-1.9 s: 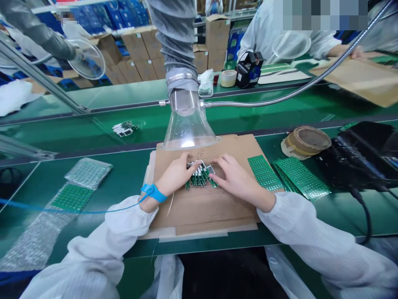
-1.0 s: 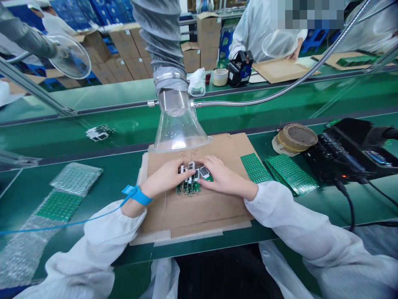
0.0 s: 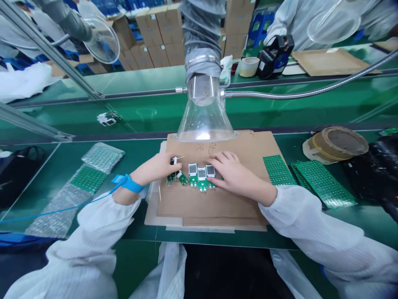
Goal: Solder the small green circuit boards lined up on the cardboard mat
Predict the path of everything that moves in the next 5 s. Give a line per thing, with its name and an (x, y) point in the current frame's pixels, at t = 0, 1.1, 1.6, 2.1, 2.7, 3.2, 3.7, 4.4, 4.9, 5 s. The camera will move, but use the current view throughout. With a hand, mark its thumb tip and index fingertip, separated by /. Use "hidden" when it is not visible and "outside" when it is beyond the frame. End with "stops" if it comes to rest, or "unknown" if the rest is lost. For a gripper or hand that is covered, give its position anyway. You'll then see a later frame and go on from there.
small green circuit board with display: hidden hidden (183, 176) (194, 173) stops
small green circuit board with display: hidden hidden (202, 177) (214, 176) stops
small green circuit board with display: (193, 175) (193, 175) (211, 177) (222, 177) stops
small green circuit board with display: (202, 179) (219, 168) (225, 172) (231, 177) (233, 177) (231, 174) stops
small green circuit board with display: (211, 175) (228, 166) hidden hidden (242, 175) (239, 176) (241, 173) stops
thin solder wire: (159, 195) (149, 214) hidden hidden hidden (152, 180) (194, 184) (214, 186) (230, 188) (232, 191)
left hand: (185, 163)/(185, 161) (164, 161)/(163, 160) (187, 160)/(185, 159) (192, 167)/(191, 162) (182, 161)/(180, 157) (159, 175)/(154, 178) (200, 177)/(195, 185) unknown
right hand: (205, 178)/(201, 165) (172, 174)/(171, 165) (205, 178)/(202, 164) (220, 178)/(222, 166) (230, 180)/(234, 166) (240, 194)/(239, 174) (274, 185)/(264, 175) unknown

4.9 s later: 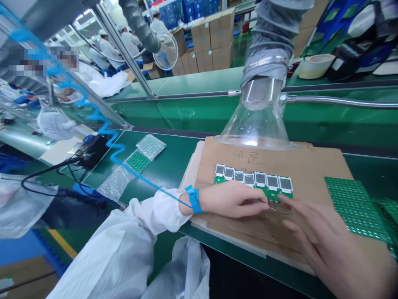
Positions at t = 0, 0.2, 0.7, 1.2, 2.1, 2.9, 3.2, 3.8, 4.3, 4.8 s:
black soldering iron: hidden hidden hidden outside (389, 281) (378, 273) (382, 274) (353, 267) (346, 262) (331, 255)
thin solder wire: (272, 208) (274, 213) (244, 177) (247, 183) (256, 190) (260, 192) (254, 189) (255, 193) (254, 192) (247, 189)
left hand: (262, 208)/(260, 212) (264, 209)/(255, 214) (247, 180)/(242, 179) (245, 180)/(243, 183) (249, 184)/(247, 188) (250, 186)/(248, 189) (244, 183)/(242, 187) (247, 187)/(244, 190) (246, 186)/(243, 190) (239, 182)/(237, 186)
right hand: (293, 227)/(287, 204) (290, 224)/(288, 232) unknown

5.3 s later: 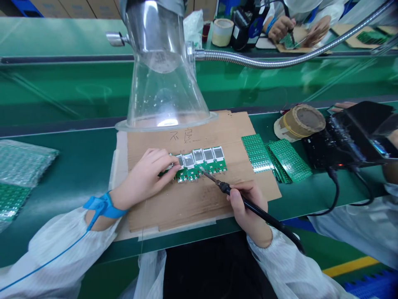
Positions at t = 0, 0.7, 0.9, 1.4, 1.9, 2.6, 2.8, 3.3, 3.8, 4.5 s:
black soldering iron: (246, 203) (240, 206) (239, 207) (235, 209) (234, 210) (224, 209) (224, 209) (223, 207) (218, 212) (210, 206)
thin solder wire: (187, 168) (182, 172) (184, 174) (181, 175) (175, 176) (176, 176) (177, 177) (171, 174) (171, 178) (162, 174)
left hand: (178, 166)/(177, 170) (172, 172)/(173, 174) (176, 173)/(175, 176) (173, 173)/(173, 175) (166, 174)/(168, 177) (168, 175)/(169, 178) (170, 176)/(171, 179) (160, 173)/(161, 175) (162, 179)/(165, 182) (154, 174)/(152, 175)
right hand: (228, 190)/(231, 189) (224, 193)/(226, 192) (222, 195)/(224, 194) (219, 195)/(222, 195) (218, 197)/(219, 195) (208, 195)/(210, 195) (208, 196)/(210, 194) (208, 194)/(209, 192) (203, 198)/(205, 197) (195, 193)/(196, 191)

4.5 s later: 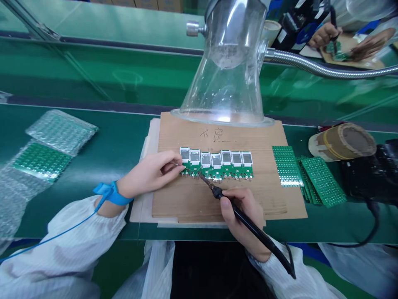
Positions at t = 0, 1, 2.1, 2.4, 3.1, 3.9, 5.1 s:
black soldering iron: (238, 213) (227, 214) (219, 210) (215, 209) (214, 210) (267, 214) (276, 181)
thin solder wire: (189, 169) (186, 171) (176, 168) (175, 167) (175, 169) (161, 138) (199, 227)
cardboard sheet with handwriting: (211, 171) (211, 171) (211, 171) (211, 171) (211, 171) (213, 176) (210, 160)
left hand: (181, 168)/(179, 168) (178, 171)/(180, 174) (171, 167)/(170, 169) (169, 166)/(167, 169) (171, 167)/(169, 170) (158, 136)/(157, 135) (200, 227)/(193, 225)
right hand: (222, 195)/(223, 194) (215, 197)/(216, 198) (207, 195)/(207, 195) (203, 194)/(203, 193) (201, 193)/(202, 193) (244, 215)/(251, 198) (265, 173)/(267, 160)

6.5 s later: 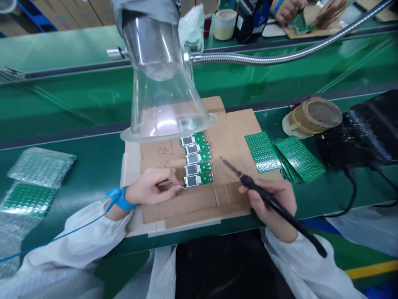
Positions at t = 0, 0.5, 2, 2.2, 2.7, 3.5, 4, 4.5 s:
small green circuit board with display: (198, 179) (198, 179) (198, 179) (198, 179) (198, 179) (198, 179) (198, 179) (203, 193)
black soldering iron: (266, 197) (251, 210) (254, 208) (252, 209) (257, 207) (265, 200) (265, 200) (268, 198)
thin solder wire: (182, 187) (185, 187) (186, 186) (187, 186) (185, 186) (197, 209) (196, 210) (195, 198)
left hand: (181, 188)/(175, 190) (181, 186)/(176, 191) (182, 184)/(179, 189) (182, 183)/(179, 187) (182, 184)/(180, 187) (194, 208)/(194, 210) (191, 209)/(193, 211) (188, 195)/(191, 196)
right hand: (247, 189)/(255, 182) (232, 203)/(234, 199) (237, 203)/(238, 198) (233, 202)/(235, 199) (240, 201)/(242, 197) (249, 191)/(251, 188) (251, 190)/(252, 188) (253, 186)/(253, 185)

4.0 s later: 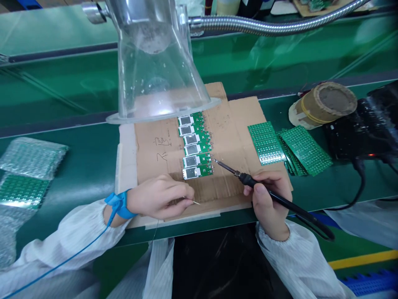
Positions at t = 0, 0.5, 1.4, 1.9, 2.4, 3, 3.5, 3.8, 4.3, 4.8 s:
small green circuit board with display: (197, 172) (203, 186) stops
black soldering iron: (269, 193) (272, 191) (250, 186) (250, 187) (258, 186) (250, 187) (257, 186) (274, 163) (255, 169) (251, 169)
thin solder wire: (195, 203) (193, 190) (187, 168) (187, 168) (186, 167) (189, 166) (189, 170) (191, 157) stops
left hand: (190, 201)/(192, 204) (186, 188)/(190, 189) (183, 167)/(180, 169) (183, 167)/(180, 169) (181, 166)/(181, 168) (184, 165)/(182, 167) (184, 171)/(184, 174) (185, 154)/(183, 157) (188, 155)/(184, 157) (188, 155)/(185, 156)
right hand: (254, 183)/(254, 180) (256, 178)/(256, 177) (231, 180)/(234, 177) (230, 179)/(233, 177) (240, 178)/(242, 175) (229, 179)/(232, 178) (238, 179)/(240, 175) (253, 157)/(253, 158) (237, 160)/(238, 162) (232, 161)/(234, 162)

